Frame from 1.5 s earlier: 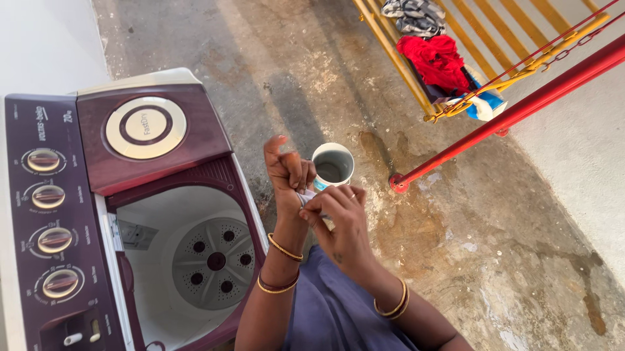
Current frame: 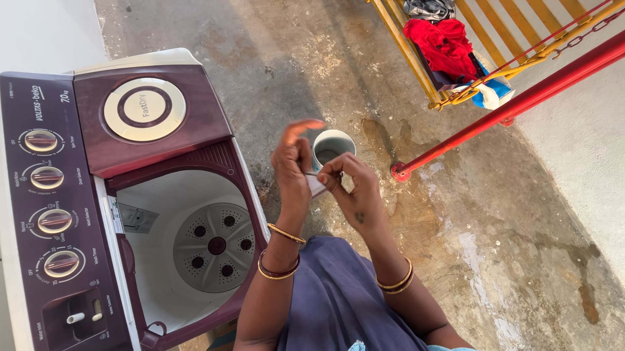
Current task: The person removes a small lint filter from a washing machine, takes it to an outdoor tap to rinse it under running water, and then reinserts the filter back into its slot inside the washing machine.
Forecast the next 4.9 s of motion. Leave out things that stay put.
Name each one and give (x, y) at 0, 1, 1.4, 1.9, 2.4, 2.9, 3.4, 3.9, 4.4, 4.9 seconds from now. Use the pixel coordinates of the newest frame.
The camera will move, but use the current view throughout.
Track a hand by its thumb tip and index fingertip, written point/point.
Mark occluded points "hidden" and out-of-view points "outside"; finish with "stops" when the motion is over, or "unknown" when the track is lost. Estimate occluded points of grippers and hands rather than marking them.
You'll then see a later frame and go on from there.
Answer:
small white mesh lint filter: (316, 184) (320, 184) (317, 188) (298, 207) (296, 204) (293, 193) (289, 184) (296, 195) (298, 192) (303, 195)
left hand: (298, 134)/(317, 123) (295, 140)/(316, 126) (276, 146)/(290, 115) (275, 153)/(298, 131) (264, 154)/(275, 127) (244, 161)/(262, 131) (240, 138)/(231, 116) (253, 166)/(238, 118) (267, 167)/(246, 122) (277, 146)/(259, 110)
right hand: (317, 177)/(323, 175) (317, 166)/(323, 163) (318, 179)/(318, 175) (301, 196)/(306, 189) (297, 190)/(299, 186) (290, 173)/(294, 174) (284, 187)/(286, 185) (296, 180)/(302, 176) (306, 189)/(301, 171) (301, 201)/(296, 185)

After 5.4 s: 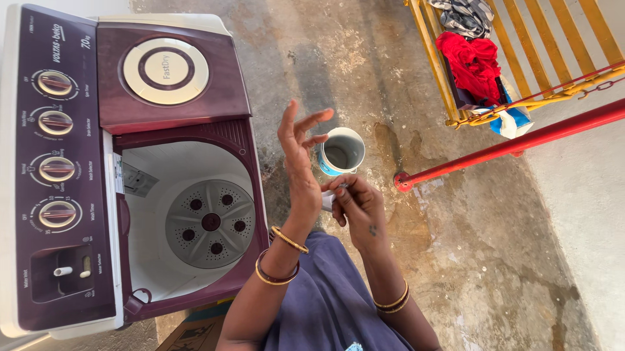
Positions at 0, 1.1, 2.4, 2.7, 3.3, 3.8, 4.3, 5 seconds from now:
small white mesh lint filter: (329, 199) (343, 205) (340, 186) (341, 188) (337, 200) (327, 194) (310, 187) (333, 196)
left hand: (305, 149)/(293, 104) (323, 164)/(323, 147) (335, 160)/(303, 129) (319, 154)/(298, 125) (310, 153)/(331, 126) (310, 147)/(317, 121) (282, 141)/(275, 106) (306, 170)/(308, 166)
right hand: (338, 188)/(332, 188) (349, 176)/(345, 188) (330, 201)/(327, 186) (337, 206)/(335, 196) (339, 194)/(341, 185) (348, 201)/(354, 177) (371, 186)/(362, 179) (363, 191)/(359, 187)

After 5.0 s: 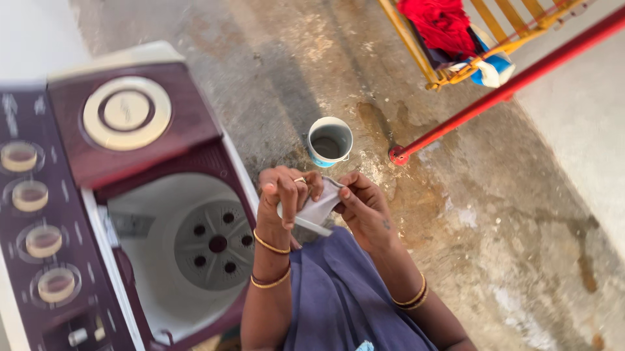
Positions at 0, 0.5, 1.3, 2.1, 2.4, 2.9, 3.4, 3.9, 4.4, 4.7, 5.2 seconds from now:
small white mesh lint filter: (312, 208) (419, 169) outside outside outside outside outside outside outside outside outside
left hand: (276, 191)/(274, 191) (409, 154)/(420, 168) outside outside outside outside outside outside outside outside outside
right hand: (345, 191)/(341, 188) (430, 164)/(433, 149) outside outside outside outside outside outside outside outside outside

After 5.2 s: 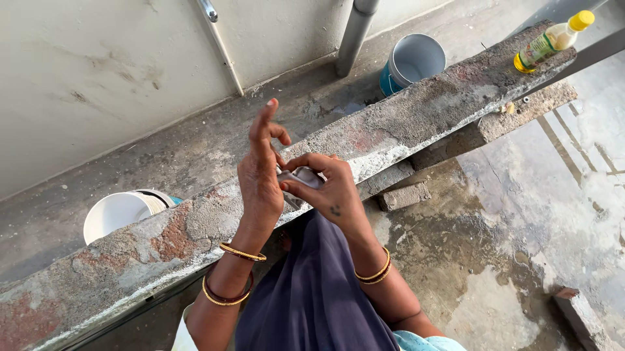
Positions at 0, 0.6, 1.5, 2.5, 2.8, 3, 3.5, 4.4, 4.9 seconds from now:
small white mesh lint filter: (302, 180) (269, 153) (264, 73) (231, 48) (246, 44) (244, 45) (233, 57) (239, 59) (243, 59)
left hand: (294, 145)/(269, 107) (254, 106)/(255, 84) (216, 51)/(254, 45) (210, 42)/(221, 41) (232, 31)/(238, 31) (227, 36)/(226, 26) (219, 37)/(227, 40) (226, 48)/(221, 40) (239, 56)/(248, 54)
right hand: (281, 186)/(288, 171) (279, 132)/(280, 127) (272, 57)/(275, 55) outside outside (242, 21)/(241, 5) (234, 60)/(243, 54) (231, 49)/(238, 58) (246, 51)/(247, 47)

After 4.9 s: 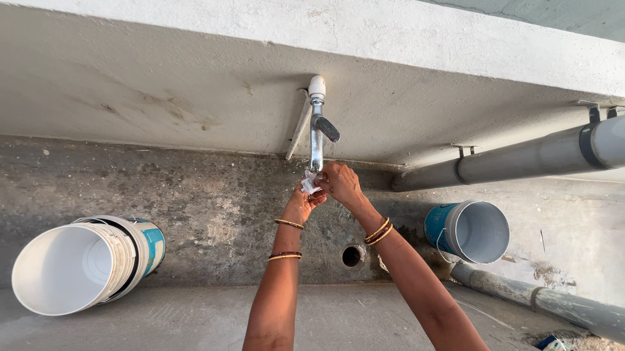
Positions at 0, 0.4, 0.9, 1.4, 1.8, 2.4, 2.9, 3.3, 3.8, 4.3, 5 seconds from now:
small white mesh lint filter: (311, 182) (305, 179) (314, 181) (301, 178) (307, 168) (317, 180) (307, 187) (287, 235) (336, 271) outside outside
dark metal tap handle: (328, 129) (328, 129) (328, 129) (328, 129) (328, 129) (325, 128) (318, 129) (322, 140) (322, 140) (322, 140) hidden
left hand: (308, 174)/(320, 175) (285, 171)/(290, 166) (291, 174)/(292, 160) (289, 170)/(290, 159) (299, 161)/(305, 153) (309, 161)/(317, 155) (297, 166)/(305, 156) (268, 204)/(281, 194) (239, 325)/(265, 268) outside outside
right hand: (320, 182)/(323, 177) (307, 178)/(321, 176) (318, 175)/(321, 177) (307, 187)/(313, 181) (314, 177)/(313, 174) (325, 137)/(328, 113) (315, 120)/(328, 103) (298, 232)/(297, 235) (343, 269)/(341, 261) outside outside

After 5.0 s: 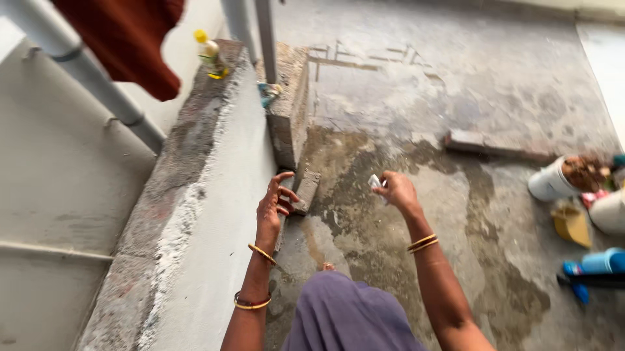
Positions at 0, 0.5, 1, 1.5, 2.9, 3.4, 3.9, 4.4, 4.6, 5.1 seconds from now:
small white mesh lint filter: (376, 185) (469, 189) (532, 167) (552, 134) outside outside outside outside outside outside
left hand: (273, 185)/(291, 175) (448, 169)/(460, 155) (514, 150)/(538, 139) (536, 122)/(555, 99) outside outside outside outside outside outside
right hand: (369, 191)/(377, 182) (476, 186)/(471, 182) (538, 164)/(533, 161) (554, 132)/(557, 130) outside outside outside outside outside outside

